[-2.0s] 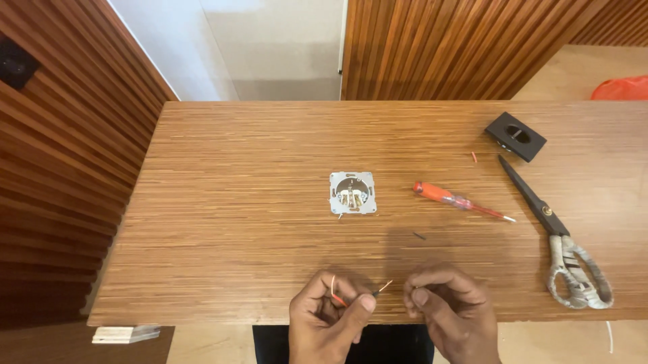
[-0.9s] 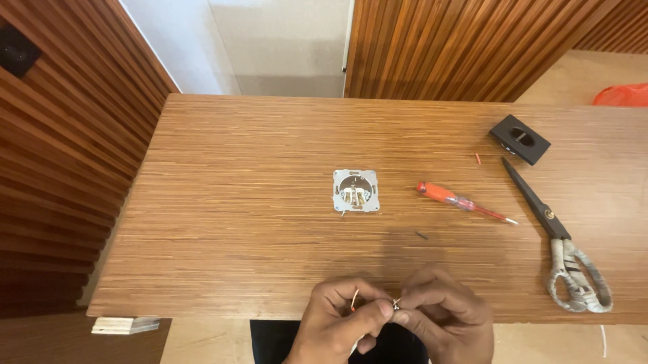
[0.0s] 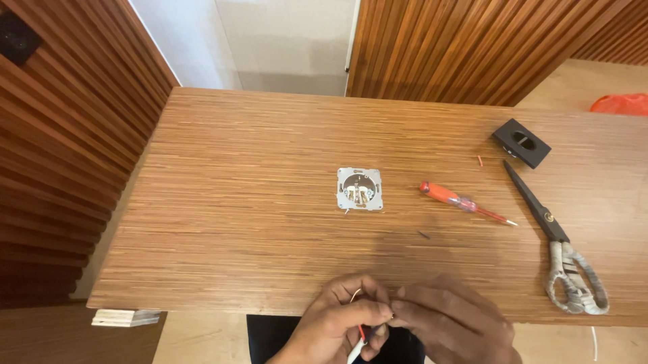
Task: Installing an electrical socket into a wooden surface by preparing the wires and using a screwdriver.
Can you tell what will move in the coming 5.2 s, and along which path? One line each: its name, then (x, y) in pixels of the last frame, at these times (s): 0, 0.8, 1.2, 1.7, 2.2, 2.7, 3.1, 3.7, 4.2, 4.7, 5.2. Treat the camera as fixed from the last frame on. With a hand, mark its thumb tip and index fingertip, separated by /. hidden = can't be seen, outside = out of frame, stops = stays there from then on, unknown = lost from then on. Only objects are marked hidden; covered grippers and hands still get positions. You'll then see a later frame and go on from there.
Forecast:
white cable with red and black wires: (362, 339) (373, 316) (364, 322) (361, 322) (358, 320) (358, 327) (361, 322) (361, 319) (369, 325) (365, 324) (356, 312)
left hand: (384, 308)/(382, 310) (398, 318)/(390, 318) (390, 319)/(390, 316) (389, 322)/(386, 320) (386, 315)/(388, 309) (389, 314)/(389, 310) (392, 319)/(389, 314) (396, 308)/(393, 297) (399, 319)/(391, 308) (391, 313)/(386, 316) (385, 314)/(376, 321)
right hand: (397, 318)/(400, 301) (403, 310)/(412, 307) (393, 316)/(408, 311) (395, 323)/(399, 313) (400, 317)/(399, 306) (396, 311)/(406, 307) (391, 313)/(400, 304) (401, 312)/(396, 304) (412, 310)/(404, 305) (402, 306)/(402, 305) (408, 327)/(394, 306)

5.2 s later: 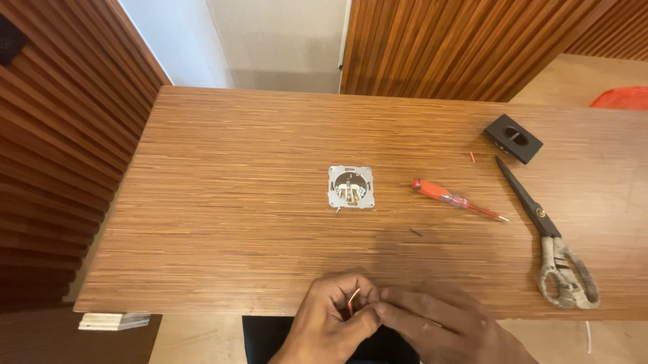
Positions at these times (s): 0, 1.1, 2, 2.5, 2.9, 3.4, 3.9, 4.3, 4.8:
white cable with red and black wires: (351, 310) (371, 331) (361, 284) (357, 268) (356, 271) (356, 272) (378, 275) (361, 250) (366, 274)
small metal screw: hidden hidden hidden (390, 255) (390, 254) (386, 257) (395, 269) (388, 250) (393, 251)
left hand: (381, 312)/(371, 319) (392, 324)/(384, 325) (384, 282)/(383, 286) (385, 259)/(382, 265) (384, 261)/(380, 257) (376, 263)/(374, 265) (384, 270)/(388, 274) (383, 251)/(383, 255) (369, 240)/(381, 253)
right hand: (404, 325)/(390, 304) (402, 326)/(408, 327) (405, 293)/(402, 279) (395, 258)/(400, 251) (394, 258)/(394, 255) (404, 266)/(402, 249) (402, 273)/(403, 263) (398, 262)/(393, 245) (398, 262)/(390, 245)

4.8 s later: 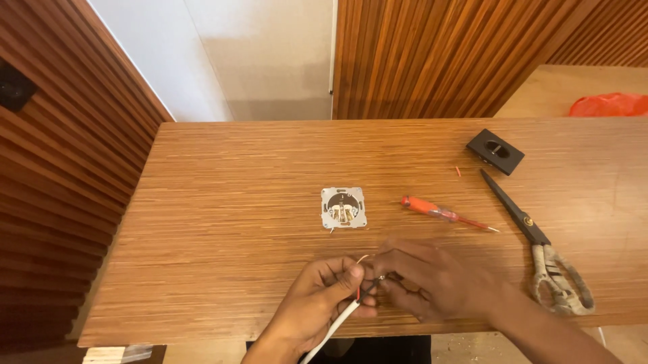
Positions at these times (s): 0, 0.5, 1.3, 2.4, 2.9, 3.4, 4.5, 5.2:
white cable with red and black wires: (356, 301) (354, 296) (312, 293) (341, 289) (340, 294) (330, 321) (333, 309) (331, 342)
small metal screw: (382, 277) (373, 286) (329, 275) (361, 291) (361, 299) (358, 311) (351, 312) (360, 333)
small metal screw: (331, 231) (331, 231) hidden (342, 280) (345, 289) hidden (338, 298) (343, 315)
left hand: (358, 267)/(370, 279) (359, 280)/(362, 286) (312, 273)/(319, 272) (350, 290)/(345, 276) (349, 296)/(345, 289) (347, 306)/(344, 305) (341, 306)/(333, 303) (345, 320)/(349, 315)
right hand: (385, 288)/(377, 273) (397, 290)/(382, 266) (341, 241)/(331, 233) (350, 277)/(353, 286) (349, 285)/(356, 296) (354, 298)/(351, 285) (350, 301)/(352, 289) (344, 320)/(359, 311)

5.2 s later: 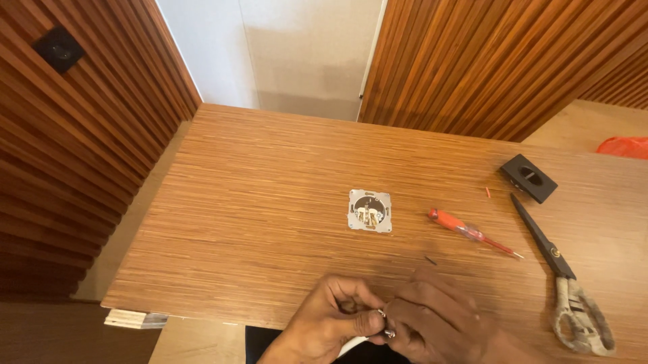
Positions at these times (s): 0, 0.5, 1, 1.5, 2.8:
white cable with red and black wires: (362, 338) (373, 334) (374, 335) (371, 335) (354, 317)
left hand: (377, 318)/(379, 314) (382, 319)/(377, 324) (385, 322)/(373, 327) (379, 323)/(367, 324) (378, 312)/(371, 313)
right hand: (378, 318)/(396, 310) (391, 319)/(394, 309) (386, 331)/(396, 311) (395, 338)/(380, 315) (404, 330)/(392, 310)

